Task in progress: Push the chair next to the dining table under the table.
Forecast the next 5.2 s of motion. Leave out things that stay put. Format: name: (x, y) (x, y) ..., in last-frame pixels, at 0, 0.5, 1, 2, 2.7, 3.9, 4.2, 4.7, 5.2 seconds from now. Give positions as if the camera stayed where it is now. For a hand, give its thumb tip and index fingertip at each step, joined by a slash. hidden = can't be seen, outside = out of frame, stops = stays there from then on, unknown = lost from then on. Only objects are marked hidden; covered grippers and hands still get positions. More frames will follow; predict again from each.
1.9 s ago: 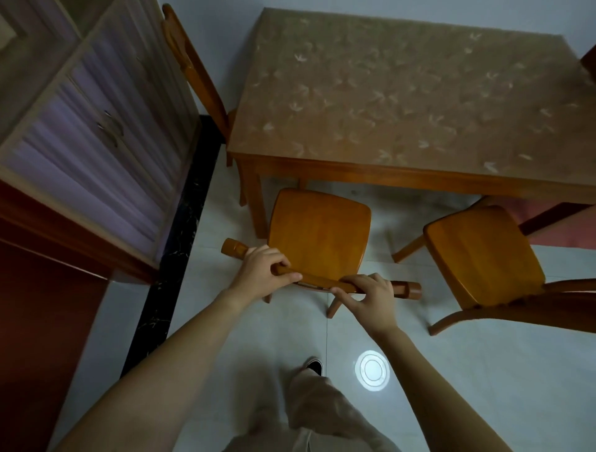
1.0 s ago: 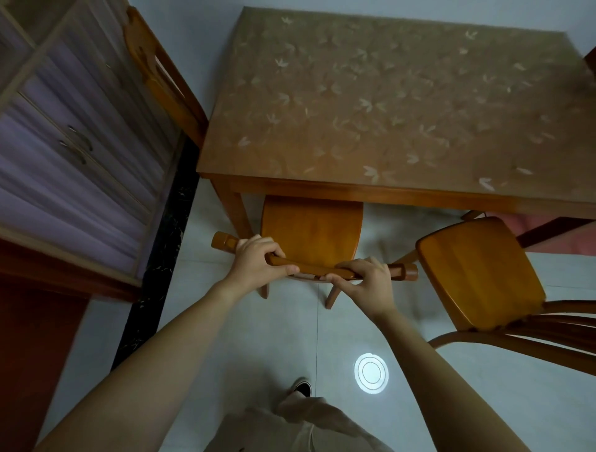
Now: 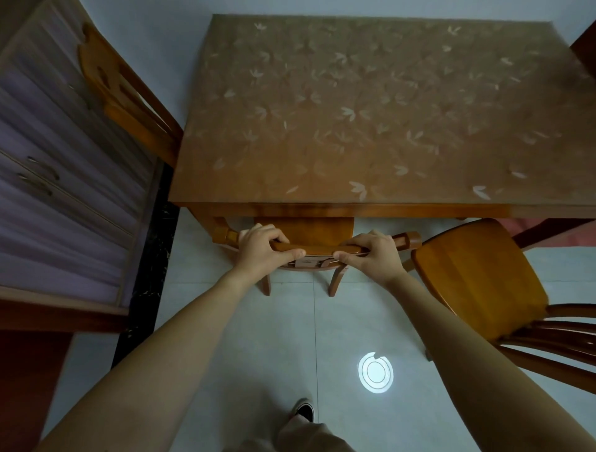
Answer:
wooden dining chair: (309, 244) (316, 241) (318, 244) (328, 247) stops
left hand: (305, 245)/(288, 247) (318, 237)/(298, 239) (313, 254)/(300, 241) outside outside outside outside outside outside
right hand: (336, 250)/(340, 247) (346, 239)/(350, 239) (345, 244)/(353, 238) outside outside outside outside outside outside

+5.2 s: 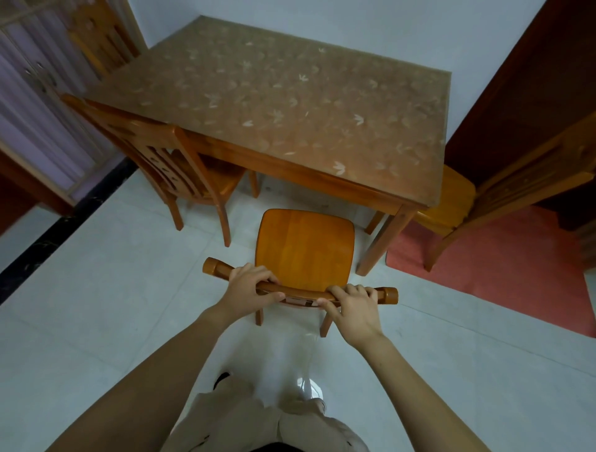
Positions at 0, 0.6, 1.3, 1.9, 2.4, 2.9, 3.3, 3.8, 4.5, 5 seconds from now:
wooden dining chair: (304, 270) (287, 271) (280, 270) (286, 260) (298, 242) (308, 235) (312, 230) (316, 218) (321, 206) (323, 200)
left hand: (285, 290)/(280, 285) (230, 284)/(233, 277) (211, 287)/(220, 275) (232, 260)/(233, 259) (262, 231)/(261, 232) (284, 218)/(282, 216) (294, 209)/(290, 207) (305, 184)/(301, 182) (310, 164)/(307, 161) (310, 158)/(308, 155)
right hand: (321, 296)/(327, 295) (259, 295)/(277, 296) (231, 295)/(247, 287) (257, 271)/(265, 266) (285, 242)/(289, 237) (307, 226)/(308, 223) (315, 216)/(316, 212) (325, 192)/(327, 187) (329, 167)/(331, 165) (329, 160)/(331, 159)

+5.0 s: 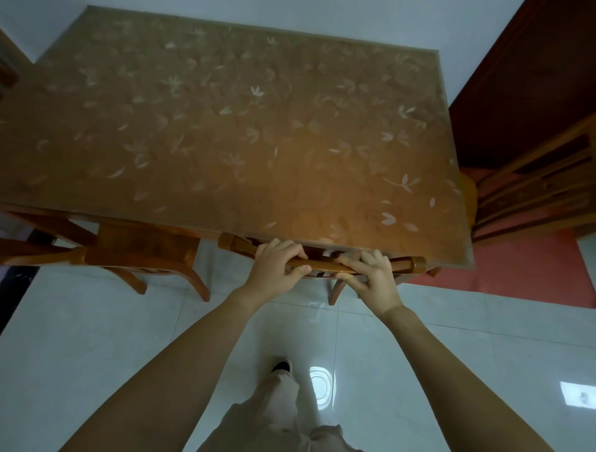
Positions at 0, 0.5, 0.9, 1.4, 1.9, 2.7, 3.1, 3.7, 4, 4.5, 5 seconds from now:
wooden dining chair: (319, 263) (318, 267) (320, 277) (318, 283) (396, 258) stops
left hand: (309, 266)/(305, 262) (310, 275)/(302, 268) (313, 291)/(306, 284) (310, 296)/(302, 288) (307, 307)/(305, 283) outside outside outside outside outside outside
right hand: (339, 270)/(337, 255) (334, 277)/(335, 263) (339, 293)/(338, 278) (336, 298)/(336, 283) (345, 308)/(353, 288) outside outside outside outside outside outside

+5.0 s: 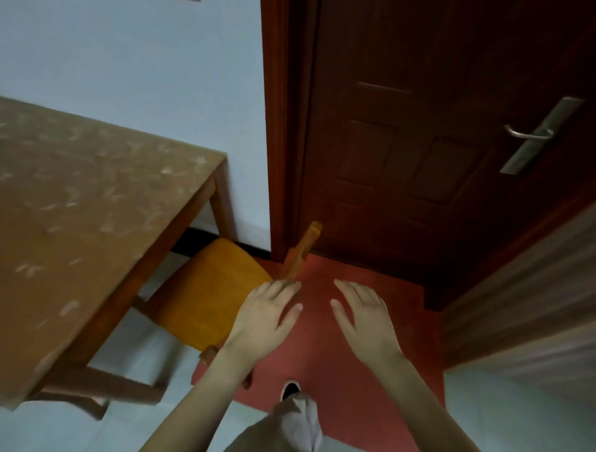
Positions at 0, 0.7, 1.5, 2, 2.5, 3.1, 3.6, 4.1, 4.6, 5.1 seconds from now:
wooden dining chair: (228, 298) (228, 298) (247, 289) (238, 285) (221, 283) (217, 284) (228, 268) (234, 242) (240, 236) (238, 229)
left hand: (299, 303)/(300, 284) (253, 249)/(242, 245) (282, 288)/(268, 296) (267, 283)/(253, 291) (233, 285)/(222, 292) (230, 291)/(220, 296) (246, 264)/(237, 272) (261, 227)/(251, 237) (264, 220)/(253, 235) (259, 216)/(249, 230)
right hand: (336, 301)/(335, 282) (281, 231)/(270, 224) (294, 277)/(284, 276) (279, 276)/(273, 274) (248, 278)/(245, 275) (246, 283)/(244, 279) (259, 256)/(256, 255) (269, 218)/(264, 220) (273, 213)/(267, 208) (268, 205)/(264, 207)

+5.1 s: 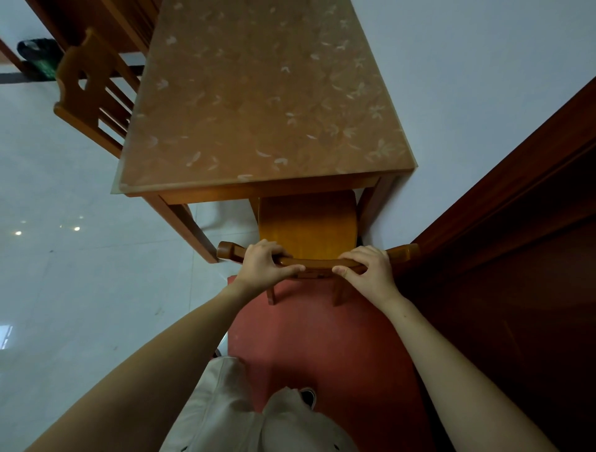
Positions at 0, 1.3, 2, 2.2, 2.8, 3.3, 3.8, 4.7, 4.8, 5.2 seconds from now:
wooden dining chair: (310, 244) (326, 218) (331, 210) (332, 207) (327, 201) (320, 206) (325, 217) stops
left hand: (305, 264)/(291, 262) (324, 225)/(310, 226) (331, 213)/(316, 214) (332, 208)/(317, 211) (330, 205)/(317, 206) (308, 208)/(310, 202) (261, 286)/(264, 253) outside outside outside
right hand: (334, 265)/(338, 260) (350, 223)/(352, 221) (355, 209)/(357, 207) (355, 207)/(357, 204) (354, 203)/(356, 201) (355, 207)/(357, 193) (315, 284)/(322, 254) outside outside outside

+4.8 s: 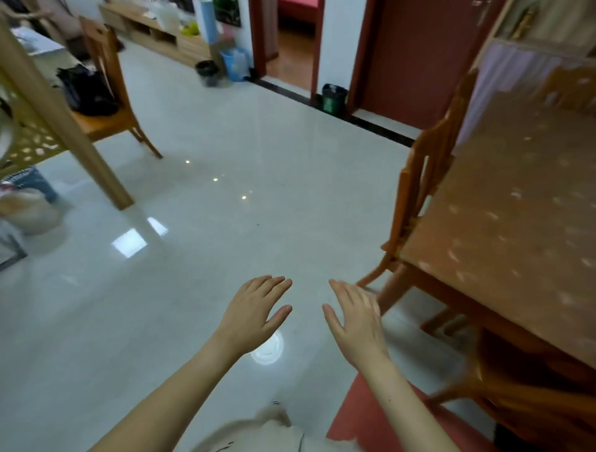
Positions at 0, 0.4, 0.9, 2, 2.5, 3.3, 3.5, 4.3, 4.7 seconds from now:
left hand: (288, 304)/(288, 282) (275, 230)/(275, 222) (294, 129)/(292, 128) (362, 64)/(365, 66) (404, 45)/(406, 49) (458, 32)/(462, 37) (477, 37)/(481, 42) (547, 38)/(552, 46) (578, 45)/(588, 50)
right hand: (327, 304)/(332, 283) (314, 228)/(318, 221) (325, 130)/(326, 132) (382, 68)/(387, 74) (420, 48)/(424, 55) (471, 36)/(476, 44) (490, 39)/(493, 48) (549, 42)/(555, 50) (569, 51)/(577, 57)

